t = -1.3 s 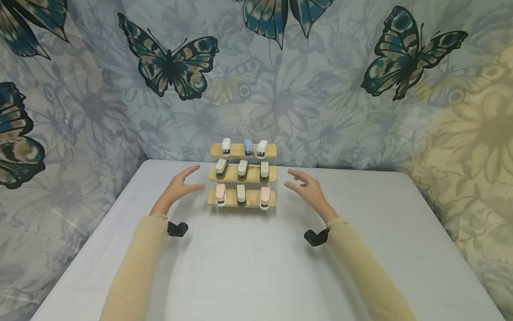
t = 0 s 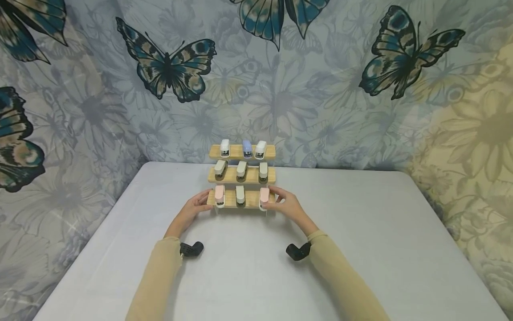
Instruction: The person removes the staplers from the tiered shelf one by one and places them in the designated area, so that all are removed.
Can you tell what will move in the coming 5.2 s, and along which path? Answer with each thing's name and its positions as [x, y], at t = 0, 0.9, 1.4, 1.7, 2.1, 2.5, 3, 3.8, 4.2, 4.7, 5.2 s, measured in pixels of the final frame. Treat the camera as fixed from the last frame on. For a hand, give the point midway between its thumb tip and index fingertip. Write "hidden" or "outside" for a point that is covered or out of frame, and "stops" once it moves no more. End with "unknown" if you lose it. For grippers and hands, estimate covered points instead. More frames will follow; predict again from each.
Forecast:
pink mini stapler: [264, 198] [266, 198] [269, 197] [271, 195] [280, 194] [287, 191] [292, 191] [298, 191] stops
right hand: [272, 196] [273, 196] [276, 196] [278, 194] [287, 190] [294, 187] [299, 188] [306, 189] [306, 189] [306, 188] [301, 184]

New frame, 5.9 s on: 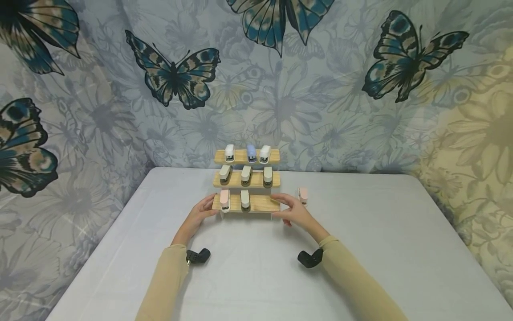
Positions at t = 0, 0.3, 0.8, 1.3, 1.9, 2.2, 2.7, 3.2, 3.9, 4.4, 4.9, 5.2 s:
gray-green mini stapler: [245, 200] [245, 200] [245, 200] [245, 200] [245, 200] [246, 199] [249, 203] [249, 203] [259, 207] [267, 203] [281, 202] [293, 198]
right hand: [278, 205] [269, 206] [260, 201] [254, 197] [252, 197] [253, 197] [255, 199] [256, 200] [264, 205] [273, 201] [289, 200] [300, 196]

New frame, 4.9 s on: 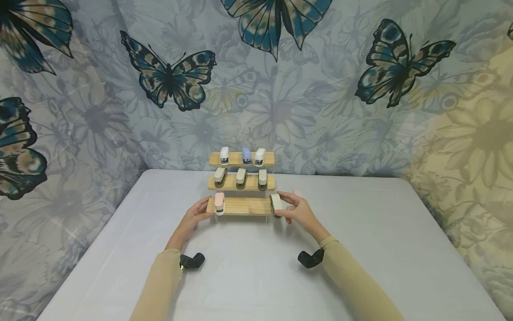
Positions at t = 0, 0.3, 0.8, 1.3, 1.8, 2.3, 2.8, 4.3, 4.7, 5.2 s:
gray-green mini stapler: [276, 204] [288, 200] [299, 197] [312, 195] [312, 199] stops
right hand: [284, 202] [295, 199] [307, 194] [320, 192] [321, 194] [319, 195] [320, 194] [324, 195] [319, 191] [294, 202]

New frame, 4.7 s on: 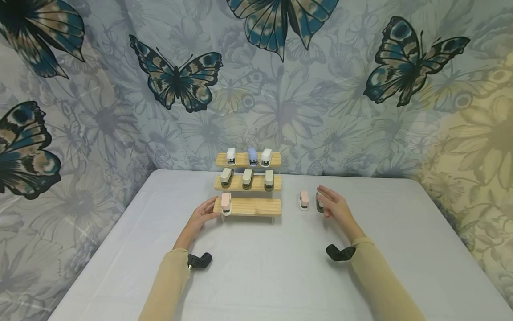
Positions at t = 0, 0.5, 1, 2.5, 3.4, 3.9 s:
right hand: [326, 192] [300, 203] [284, 205] [246, 201] [234, 201] [233, 202]

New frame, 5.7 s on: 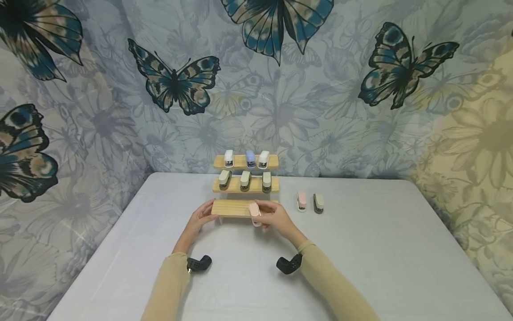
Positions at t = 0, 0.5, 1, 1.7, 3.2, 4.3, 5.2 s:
pink mini stapler: [255, 213] [270, 214] [277, 213] [287, 211] [328, 199] [335, 203] [336, 203]
right hand: [260, 210] [277, 211] [283, 212] [293, 209] [335, 196] [343, 200] [345, 200]

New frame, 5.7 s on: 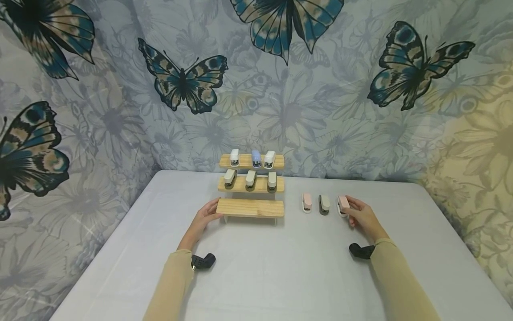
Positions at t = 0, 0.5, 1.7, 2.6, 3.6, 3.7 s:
right hand: [352, 202] [352, 202] [332, 183] [289, 178] [280, 179] [280, 178]

